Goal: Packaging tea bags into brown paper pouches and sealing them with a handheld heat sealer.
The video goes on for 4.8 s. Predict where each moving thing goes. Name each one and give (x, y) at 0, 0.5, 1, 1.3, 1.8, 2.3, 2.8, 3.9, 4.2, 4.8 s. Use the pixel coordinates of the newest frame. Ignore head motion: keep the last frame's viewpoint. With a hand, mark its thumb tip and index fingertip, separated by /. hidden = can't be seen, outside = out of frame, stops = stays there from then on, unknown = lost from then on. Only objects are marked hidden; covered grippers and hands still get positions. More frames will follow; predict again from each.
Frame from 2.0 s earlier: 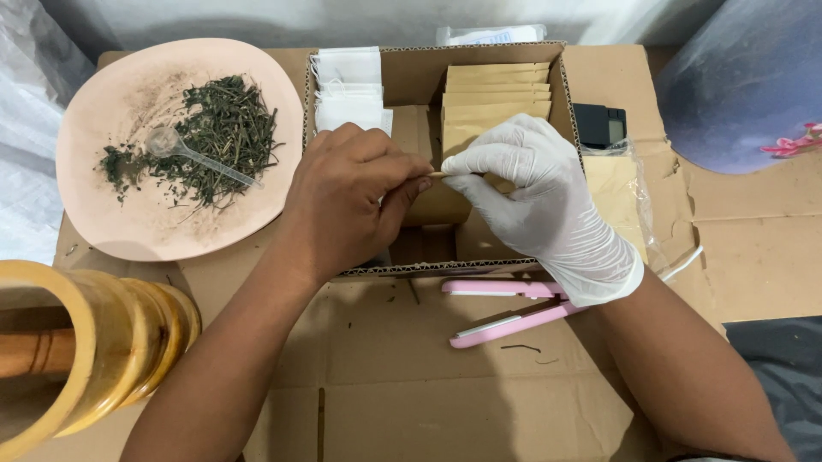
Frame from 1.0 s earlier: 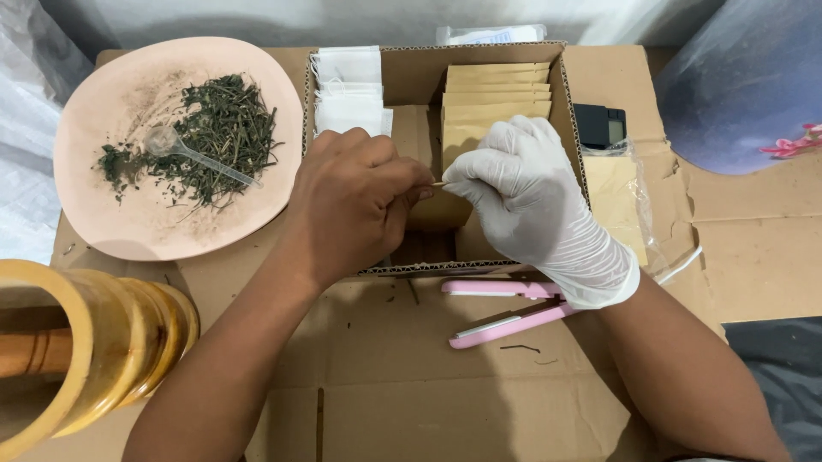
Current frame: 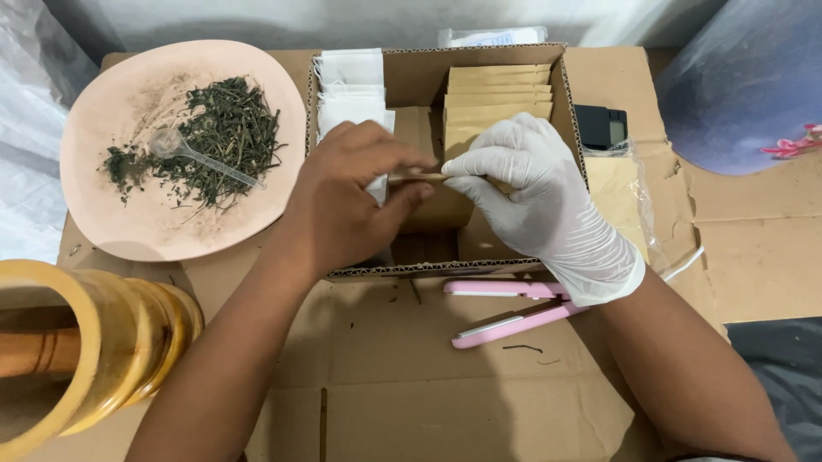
left hand: (431, 193)/(434, 167) (422, 188)/(422, 193) (417, 179)/(423, 166) (415, 175)/(411, 172) (437, 186)/(434, 178) (432, 191)/(430, 190) (431, 190)/(425, 193) (405, 177)/(421, 173) (408, 171)/(415, 177) (431, 180)/(430, 168)
right hand: (446, 176)/(448, 168) (447, 181)/(441, 183) (461, 158)/(464, 163) (461, 159)/(461, 152) (455, 171)/(457, 165) (443, 179)/(444, 175) (450, 177)/(453, 186) (450, 171)/(461, 170) stops

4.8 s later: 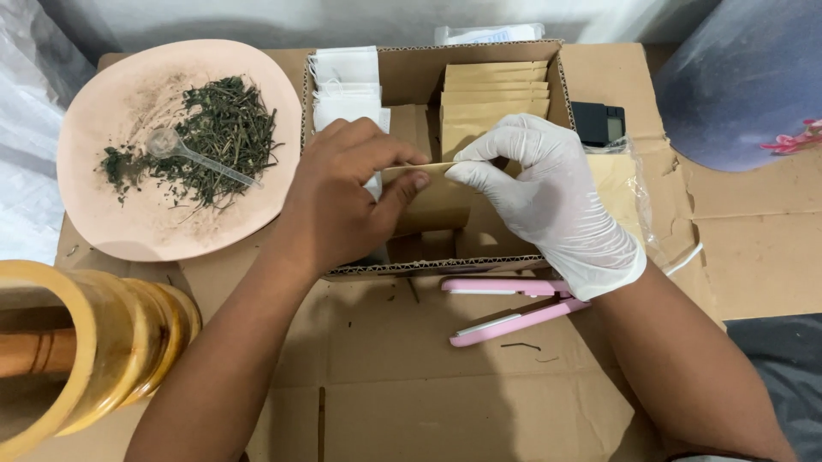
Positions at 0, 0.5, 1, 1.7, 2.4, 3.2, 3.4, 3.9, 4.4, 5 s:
pink handheld heat sealer: (528, 302) (528, 302) (528, 302) (520, 305) (577, 317) (515, 166) (510, 170) (503, 168) (501, 171) (493, 164)
left hand: (426, 178)/(425, 166) (422, 186)/(415, 164) (421, 198)/(424, 175) (433, 198)/(431, 190) (433, 198)/(431, 191) (417, 204)/(436, 185) (418, 202)/(418, 174) (408, 193)/(410, 184) (417, 192)/(410, 181) (420, 191)/(405, 176)
right hand: (446, 169)/(460, 165) (455, 160)/(460, 146) (478, 188)/(482, 164) (514, 336)/(510, 314) (585, 347)/(596, 341) (517, 195)/(489, 133) (474, 201)/(476, 124) (467, 190)/(479, 132) (475, 184)/(485, 145) (482, 174)/(466, 132)

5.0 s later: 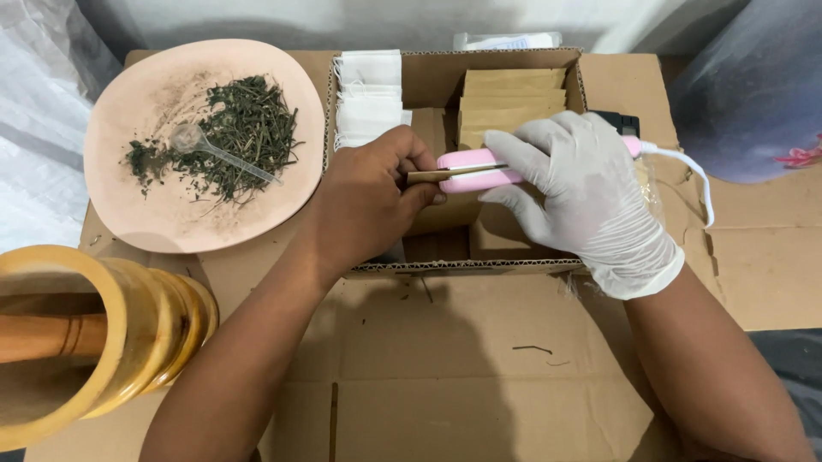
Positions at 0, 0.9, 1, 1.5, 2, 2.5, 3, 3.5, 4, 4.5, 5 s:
left hand: (441, 191)/(429, 176) (457, 215)/(450, 161) (441, 206)/(445, 160) (431, 188)/(437, 159) (430, 193)/(441, 161) (436, 197)/(440, 163) (440, 205)/(447, 170) (469, 208)/(446, 179) (467, 204)/(441, 182) (469, 203)/(440, 180) (460, 196)/(438, 182)
right hand: (502, 177)/(490, 135) (499, 176)/(506, 151) (497, 176)/(508, 151) (482, 179)/(504, 134) (484, 179)/(506, 140) (488, 182)/(508, 150) (500, 175)/(507, 150) (498, 178)/(510, 164) (499, 180)/(509, 164) (495, 179)/(506, 161) (493, 176)/(511, 160)

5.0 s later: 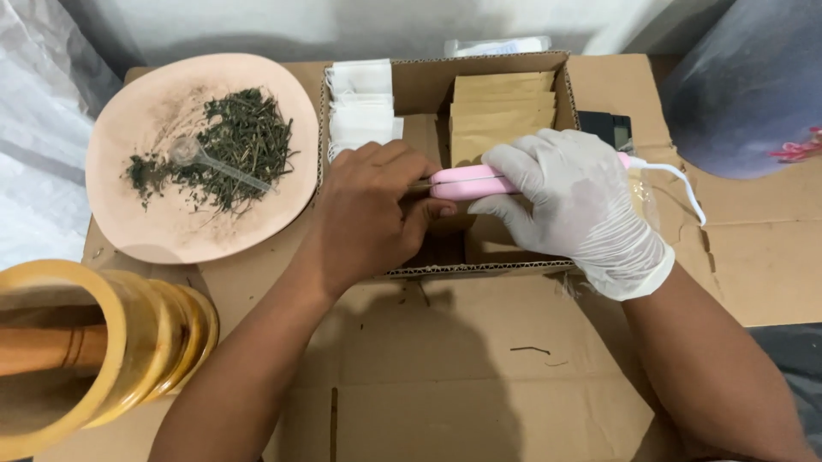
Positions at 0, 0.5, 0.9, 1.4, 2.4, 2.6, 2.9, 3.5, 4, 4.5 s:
left hand: (450, 201)/(429, 187) (452, 207)/(427, 190) (454, 206)/(428, 189) (455, 208)/(431, 188) (454, 211)/(431, 188) (454, 211)/(432, 187) (454, 210)/(429, 188) (455, 210)/(430, 189) (448, 229)/(431, 161) (418, 206)/(422, 157)

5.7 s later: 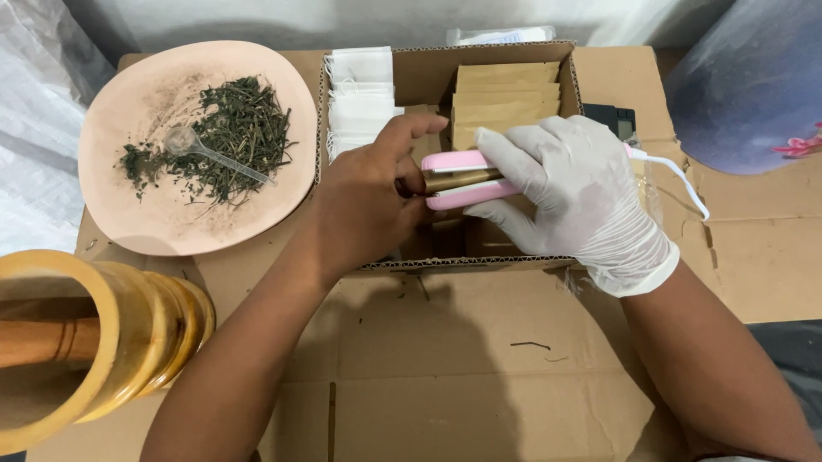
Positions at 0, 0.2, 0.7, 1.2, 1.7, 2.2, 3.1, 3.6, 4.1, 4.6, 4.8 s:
brown paper pouch: (457, 187) (457, 188) (455, 212) (463, 212) stops
left hand: (417, 203)/(440, 128) (418, 199)/(441, 126) (435, 203)/(442, 143) (465, 215)/(439, 181) (464, 210)/(442, 182) (464, 206)/(446, 181) (454, 199)/(444, 174) stops
right hand: (463, 196)/(485, 135) (464, 196)/(484, 142) (470, 189)/(487, 152) (485, 179)/(501, 172) (476, 183)/(501, 172) (478, 175)/(509, 178) (478, 174)/(504, 170) (478, 174)/(505, 174) (479, 175)/(504, 171) (479, 178)/(495, 163) (480, 176)/(495, 164)

